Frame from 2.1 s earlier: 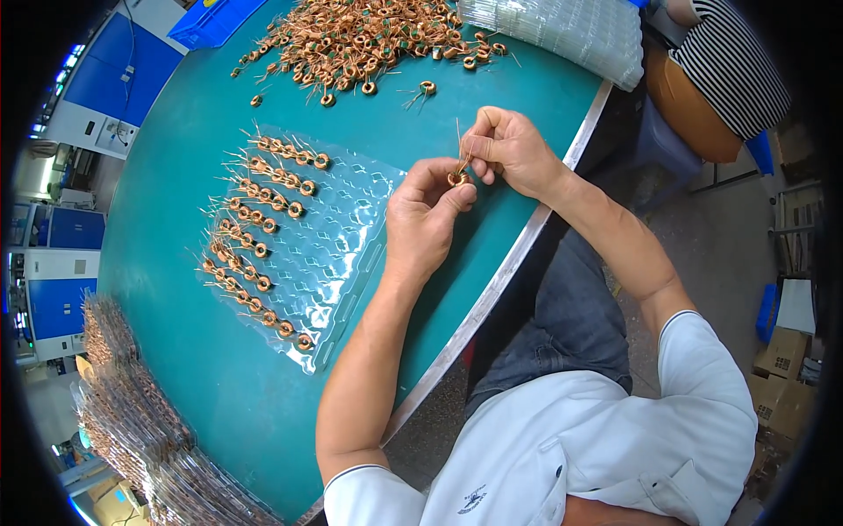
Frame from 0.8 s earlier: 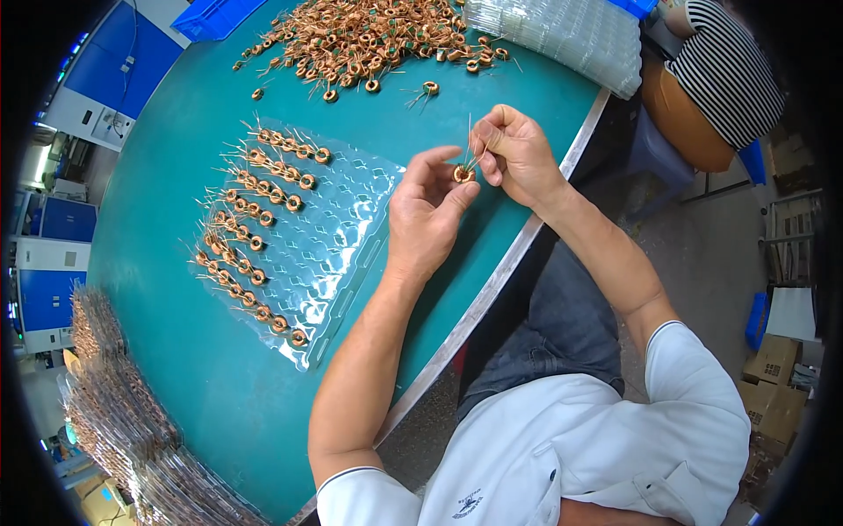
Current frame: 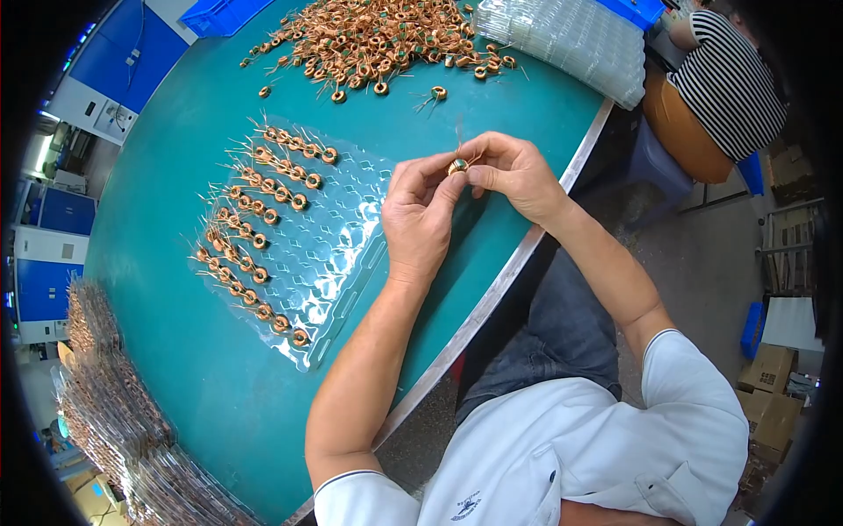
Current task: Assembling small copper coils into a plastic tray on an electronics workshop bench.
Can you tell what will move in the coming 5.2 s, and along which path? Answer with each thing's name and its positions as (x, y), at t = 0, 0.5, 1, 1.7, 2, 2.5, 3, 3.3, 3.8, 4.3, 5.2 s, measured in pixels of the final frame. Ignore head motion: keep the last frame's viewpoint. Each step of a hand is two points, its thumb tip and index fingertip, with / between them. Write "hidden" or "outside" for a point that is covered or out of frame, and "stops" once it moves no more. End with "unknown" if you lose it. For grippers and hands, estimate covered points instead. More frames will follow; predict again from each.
copper coil with wire leads: (458, 167) (456, 168) (477, 183) (483, 193) (483, 193) (479, 188) (481, 185) (483, 190) (483, 192) (473, 181) (493, 167)
left hand: (462, 177)/(454, 157) (458, 173)/(452, 161) (484, 192)/(474, 167) (492, 206)/(493, 181) (491, 207)/(493, 183) (484, 187)/(484, 172) (484, 191)/(485, 175) (488, 195)/(488, 180) (488, 194)/(487, 183) (474, 183)/(473, 172) (449, 163)/(445, 154)
right hand: (469, 168)/(457, 154) (474, 162)/(463, 150) (489, 164)/(487, 158) (505, 187)/(505, 180) (499, 188)/(498, 180) (499, 184)/(497, 177) (501, 179)/(502, 171) (504, 183)/(505, 175) (512, 176)/(517, 176) (532, 147)/(531, 147) (486, 175)/(478, 155)

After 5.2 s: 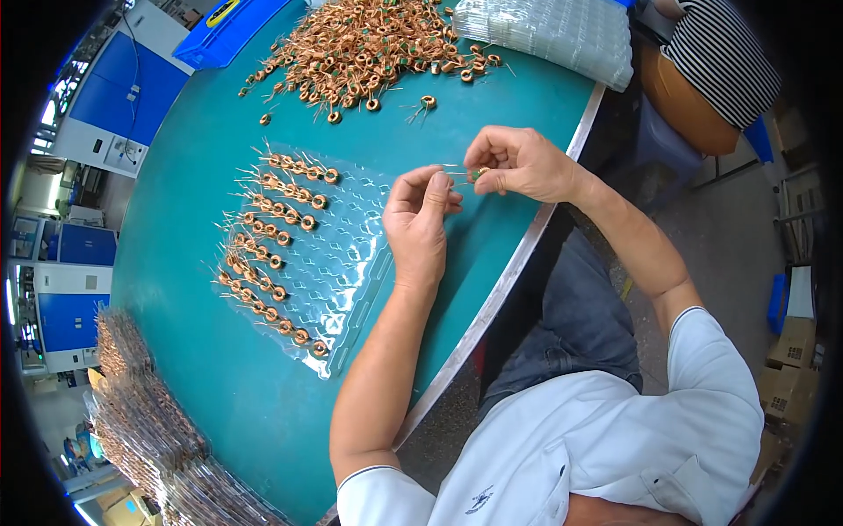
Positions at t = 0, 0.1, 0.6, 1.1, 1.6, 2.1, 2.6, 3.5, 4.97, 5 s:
copper coil with wire leads: (481, 174) (488, 172) (509, 185) (519, 189) (525, 198) (516, 177) (490, 193) (496, 207) (288, 274) (291, 275)
left hand: (438, 175)/(435, 166) (444, 173)/(442, 165) (479, 190)/(479, 189) (494, 207)/(490, 207) (494, 210)/(493, 213) (481, 184)/(477, 171) (492, 194)/(488, 184) (502, 213)/(493, 206) (289, 260)/(281, 266) (289, 264)/(279, 270)
right hand: (475, 182)/(466, 163) (485, 187)/(474, 167) (506, 196)/(500, 184) (518, 199)/(514, 187) (528, 204)/(526, 194) (520, 182)/(515, 168) (509, 179)/(498, 167) (498, 182)/(501, 180) (441, 93)/(441, 88) (436, 99)/(435, 93)

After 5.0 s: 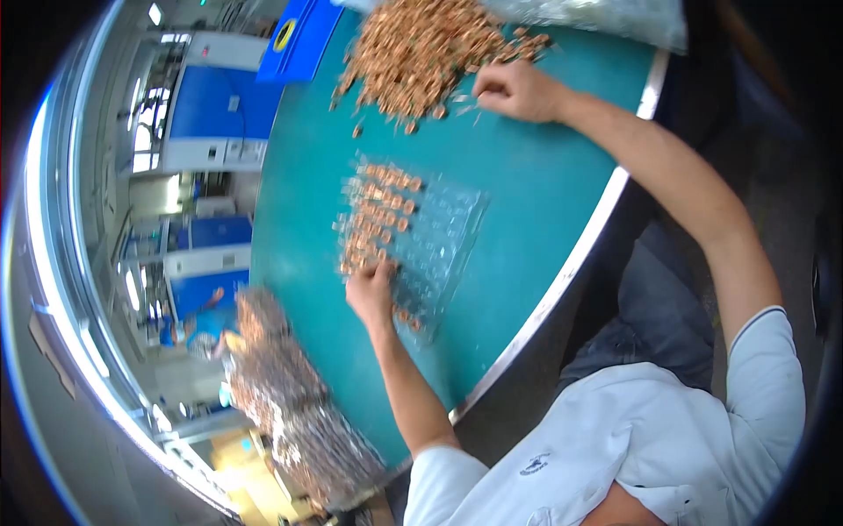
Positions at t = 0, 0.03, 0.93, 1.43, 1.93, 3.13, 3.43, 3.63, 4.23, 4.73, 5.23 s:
copper coil with wire leads: (479, 95) (484, 97) (560, 148) (556, 139) (560, 155) (554, 149) (560, 155) (558, 151) (563, 161) stops
left hand: (389, 256)/(384, 259) (388, 259)/(383, 262) (535, 166)/(545, 156) (563, 172)/(536, 140) (546, 167)/(538, 151) (541, 166)/(535, 158) (544, 161)/(544, 158) (538, 158)/(538, 154) (527, 154)/(521, 139) (532, 154)/(525, 137) (545, 159)/(541, 161)
right hand: (489, 96)/(489, 89) (486, 103)/(485, 95) (557, 151)/(552, 145) (552, 143)/(544, 130) (557, 158)/(552, 148) (560, 163)/(546, 143) (562, 166)/(557, 150) (561, 168)/(556, 150) (564, 178)/(559, 160) (562, 172)/(561, 154) (564, 171)/(562, 151)

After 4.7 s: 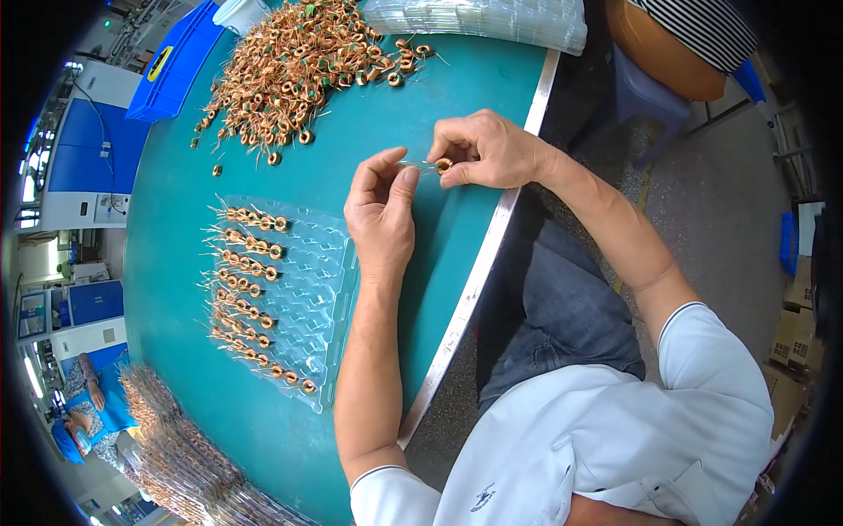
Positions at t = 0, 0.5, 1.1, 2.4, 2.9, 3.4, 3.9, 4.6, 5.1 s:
copper coil with wire leads: (444, 164) (447, 167) (438, 161) (388, 160) (407, 155) (404, 161) (423, 152) (390, 147) (252, 291)
left hand: (411, 166)/(401, 149) (424, 172)/(420, 174) (439, 165)/(422, 145) (397, 158)/(390, 138) (383, 161)/(386, 155) (378, 162)/(384, 159) (376, 151)/(388, 141) (394, 153)/(391, 141) (467, 181)/(457, 157)
right hand: (445, 183)/(442, 163) (447, 181)/(443, 160) (436, 164)/(429, 152) (402, 167)/(391, 148) (409, 160)/(401, 143) (410, 164)/(405, 154) (425, 154)/(418, 141) (394, 152)/(389, 144) (259, 295)/(257, 283)

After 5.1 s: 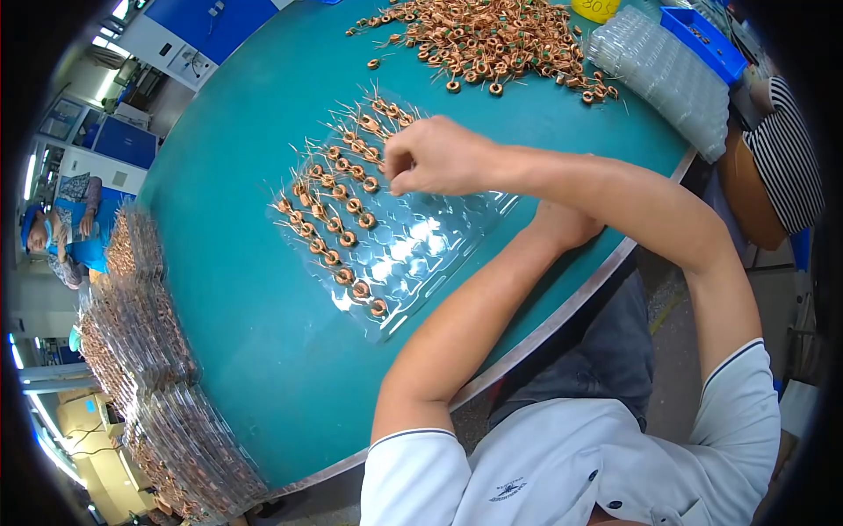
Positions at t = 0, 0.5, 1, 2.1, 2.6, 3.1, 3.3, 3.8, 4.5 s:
copper coil with wire leads: (390, 181) (393, 199) stops
copper coil with wire leads: (497, 88) (497, 88) (496, 86) (602, 164) (612, 157) (603, 166) (600, 174) (601, 173) (603, 153)
left hand: (612, 205)/(612, 184) (612, 207)/(616, 187) (613, 194)/(614, 185) (585, 163)/(582, 168) (598, 171)/(584, 147) (590, 164)/(589, 155) (586, 172)/(583, 175) (581, 165)/(582, 168) (597, 168)/(594, 154)
right hand: (396, 190)/(397, 178) (403, 172)/(405, 164) (489, 97)/(496, 77) (595, 176)/(598, 159) (604, 171)/(607, 157) (599, 177)/(602, 164) (597, 187)/(601, 172) (598, 183)/(604, 173) (604, 144)/(597, 149)

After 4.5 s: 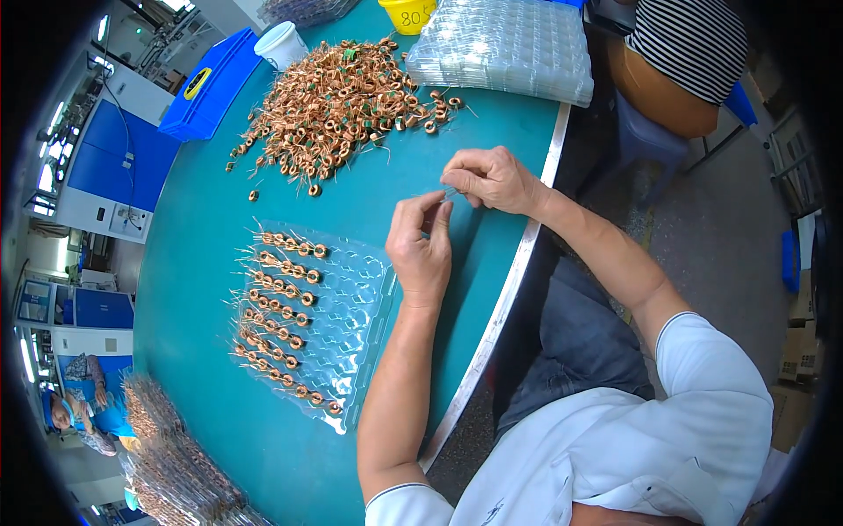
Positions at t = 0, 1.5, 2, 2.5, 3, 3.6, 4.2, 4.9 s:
copper coil with wire leads: (452, 185) hidden (439, 208) (447, 197) (429, 223) (428, 201) (325, 283) (306, 301)
left hand: (451, 205)/(441, 194) (439, 199)/(446, 189) (436, 207)/(439, 200) (451, 199)/(450, 195) (431, 222)/(433, 223) (431, 206)/(430, 197) (510, 227)/(510, 205) (502, 234)/(495, 210)
right hand: (447, 176)/(448, 181) (452, 210)/(447, 193) (448, 180)/(441, 168) (442, 179)/(439, 174) (428, 200)/(423, 189) (434, 200)/(436, 202) (313, 276)/(319, 271) (307, 294)/(310, 287)

